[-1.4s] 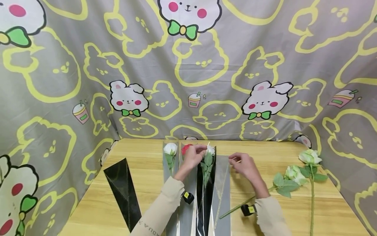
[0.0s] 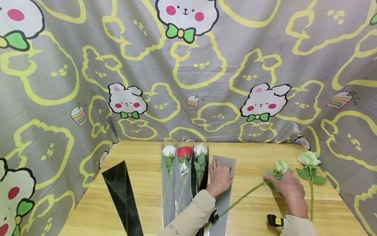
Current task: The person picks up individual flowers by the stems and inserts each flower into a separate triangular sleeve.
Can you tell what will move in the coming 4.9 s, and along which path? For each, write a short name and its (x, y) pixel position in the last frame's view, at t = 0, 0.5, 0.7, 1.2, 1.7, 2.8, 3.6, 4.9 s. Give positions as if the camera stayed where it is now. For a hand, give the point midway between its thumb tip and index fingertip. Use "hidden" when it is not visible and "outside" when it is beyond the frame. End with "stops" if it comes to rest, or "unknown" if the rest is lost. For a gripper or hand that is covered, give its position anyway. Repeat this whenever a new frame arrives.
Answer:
grey translucent triangular sleeve: (223, 195) (221, 194) (221, 188) (217, 185) (216, 181) (186, 158) (188, 171) (187, 176)
pale green rose: (265, 182) (266, 182) (266, 181) (267, 184) (269, 181) (270, 170) (279, 133) (284, 96)
left hand: (234, 170) (231, 164) (228, 155) (217, 152) (211, 149) (187, 130) (195, 148) (201, 151)
right hand: (280, 173) (282, 169) (281, 168) (273, 180) (275, 174) (274, 159) (289, 123) (295, 85)

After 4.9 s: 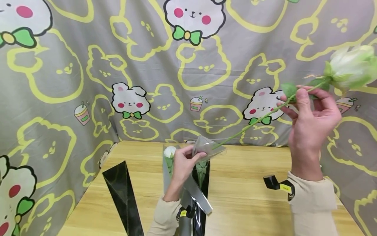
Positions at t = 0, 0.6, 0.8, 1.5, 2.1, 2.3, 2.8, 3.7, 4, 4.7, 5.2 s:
grey translucent triangular sleeve: (191, 177) (191, 178) (192, 178) (198, 175) (198, 169) (199, 169) (202, 172) (202, 173) stops
pale green rose: (292, 100) (254, 107) (242, 110) (223, 117) (218, 121) (217, 122) (219, 123) (218, 127) (217, 131) (215, 134) (214, 135)
left hand: (205, 153) (206, 154) (206, 154) (208, 152) (209, 139) (209, 139) (211, 142) (209, 144) (209, 143) (213, 143) (216, 144)
right hand: (302, 88) (257, 101) (243, 105) (223, 114) (218, 118) (219, 118) (222, 116) (222, 114) (218, 118) (216, 127) (217, 129)

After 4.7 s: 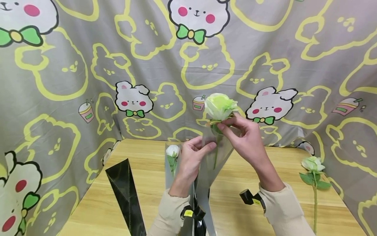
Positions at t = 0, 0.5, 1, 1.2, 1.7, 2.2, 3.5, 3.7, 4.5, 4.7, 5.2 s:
grey translucent triangular sleeve: (205, 173) (206, 173) (210, 170) (210, 170) (208, 170) (209, 169) (215, 171) stops
pale green rose: (218, 133) (217, 134) (221, 125) (219, 129) (218, 135) (217, 136) (215, 137) (215, 137) (216, 139) (215, 141) (215, 143)
left hand: (216, 142) (219, 144) (219, 136) (219, 134) (219, 136) (215, 134) (226, 140) (226, 141) (223, 139) stops
right hand: (219, 126) (220, 128) (228, 117) (224, 122) (223, 128) (228, 130) (225, 133) (225, 134) (234, 119) (234, 118) (222, 124)

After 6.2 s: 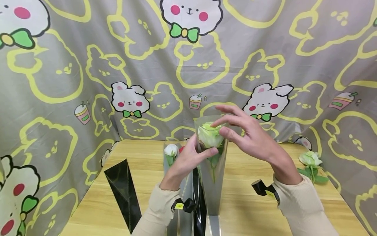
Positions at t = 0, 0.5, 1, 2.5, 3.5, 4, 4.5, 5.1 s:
grey translucent triangular sleeve: (212, 174) (212, 176) (215, 176) (222, 186) stops
pale green rose: (212, 153) (213, 158) (214, 151) (220, 166) stops
black triangular sleeve: (124, 192) (124, 192) (124, 192) (124, 192) (126, 190) (126, 190) (127, 187) (135, 186)
pale green rose: (313, 180) (313, 180) (313, 180) (313, 180) (313, 180) (311, 177) (312, 181) (303, 180)
left hand: (218, 139) (220, 139) (215, 136) (191, 148) (109, 172) (115, 182) (116, 174) (128, 161)
right hand: (217, 129) (218, 131) (233, 128) (223, 177) (258, 159) (312, 173) (321, 191) (307, 185)

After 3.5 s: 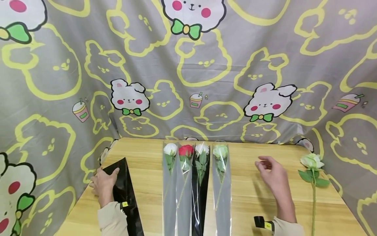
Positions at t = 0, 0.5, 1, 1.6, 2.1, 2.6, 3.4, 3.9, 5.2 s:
black triangular sleeve: (124, 190) (124, 190) (125, 187) (133, 186) (144, 172) (147, 174) (165, 166) (173, 159) (177, 157)
pale green rose: (314, 183) (314, 180) (314, 185) (305, 183) (299, 176) (281, 166) (267, 156) (263, 151) (255, 93)
left hand: (107, 170) (113, 181) (114, 172) (126, 160) (133, 151) (149, 148) (177, 156) (186, 153) (191, 156)
right hand: (259, 161) (314, 176) (322, 194) (308, 187) (302, 178) (286, 168) (271, 159) (267, 155) (259, 96)

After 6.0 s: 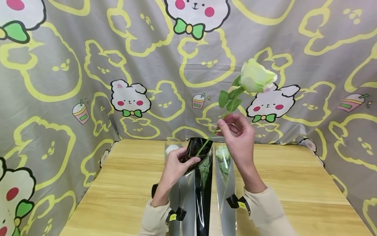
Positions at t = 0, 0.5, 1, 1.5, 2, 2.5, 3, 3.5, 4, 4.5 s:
black triangular sleeve: (193, 159) (190, 157) (190, 159) (191, 162) (192, 162) (201, 151) (205, 161) (208, 163) (210, 160) (209, 159)
pale green rose: (230, 110) (211, 124) (214, 126) (215, 126) (212, 120) (216, 114) (214, 119) (215, 129) (217, 133) (216, 135)
left hand: (199, 157) (197, 153) (196, 150) (198, 154) (201, 152) (212, 134) (213, 129) (214, 129) (214, 129) (210, 128)
right hand: (222, 121) (206, 135) (210, 134) (221, 119) (217, 113) (221, 101) (220, 104) (218, 107) (219, 114) (224, 115)

